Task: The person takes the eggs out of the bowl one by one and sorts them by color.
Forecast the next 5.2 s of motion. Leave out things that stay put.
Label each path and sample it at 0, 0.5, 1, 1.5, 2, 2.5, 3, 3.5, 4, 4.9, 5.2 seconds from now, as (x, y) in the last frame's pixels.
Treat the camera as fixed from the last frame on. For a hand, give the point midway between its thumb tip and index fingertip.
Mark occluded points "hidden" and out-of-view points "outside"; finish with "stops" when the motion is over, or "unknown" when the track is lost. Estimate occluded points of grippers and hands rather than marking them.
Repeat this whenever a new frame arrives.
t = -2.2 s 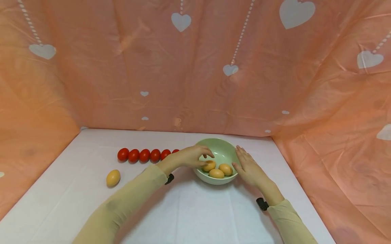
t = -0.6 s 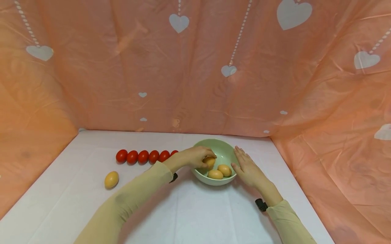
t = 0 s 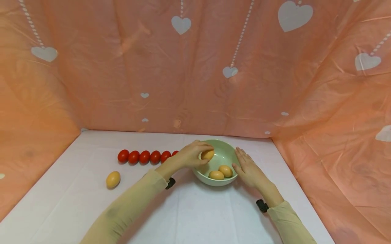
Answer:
yellow egg: (208, 155) (197, 153) (180, 156) (160, 161) (140, 168) (129, 173) (126, 178) stops
left hand: (209, 155) (198, 154) (181, 156) (162, 163) (142, 169) (130, 173) (127, 178) (127, 179) (128, 178) (158, 160) (172, 155)

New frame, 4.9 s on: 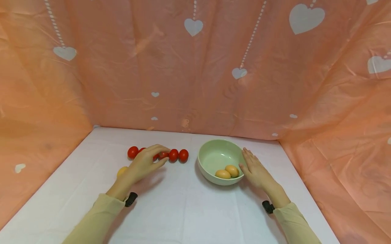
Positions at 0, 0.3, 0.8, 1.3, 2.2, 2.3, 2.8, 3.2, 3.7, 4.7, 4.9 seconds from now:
yellow egg: (232, 171) (232, 171) (232, 171) (232, 171) (232, 171) (232, 171) (234, 170) (231, 167) (225, 157) (189, 150) (181, 151)
left hand: (167, 157) (181, 152) (203, 154) (219, 160) (232, 169) (232, 169) (233, 170) (233, 166) (226, 155) (190, 150) (182, 151)

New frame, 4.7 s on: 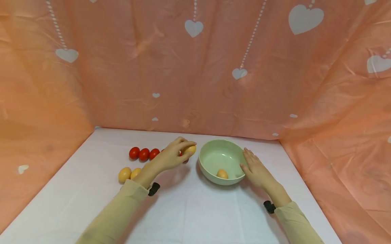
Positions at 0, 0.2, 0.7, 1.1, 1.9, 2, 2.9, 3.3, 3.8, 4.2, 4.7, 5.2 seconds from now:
yellow egg: (190, 150) (182, 151) (166, 156) (156, 162) (148, 174) stops
left hand: (191, 150) (183, 152) (167, 156) (155, 164) (149, 175) (148, 176) (152, 174) (162, 165) (181, 159) (193, 156) (207, 156) (218, 164)

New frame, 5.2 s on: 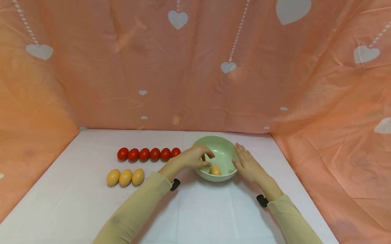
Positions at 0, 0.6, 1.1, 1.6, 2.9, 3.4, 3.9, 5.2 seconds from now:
yellow egg: (215, 171) (215, 171) (218, 171) (218, 170) (204, 154) (182, 156) (164, 163) (151, 176)
left hand: (210, 162) (214, 170) (218, 170) (218, 170) (203, 155) (182, 157) (164, 165) (151, 179)

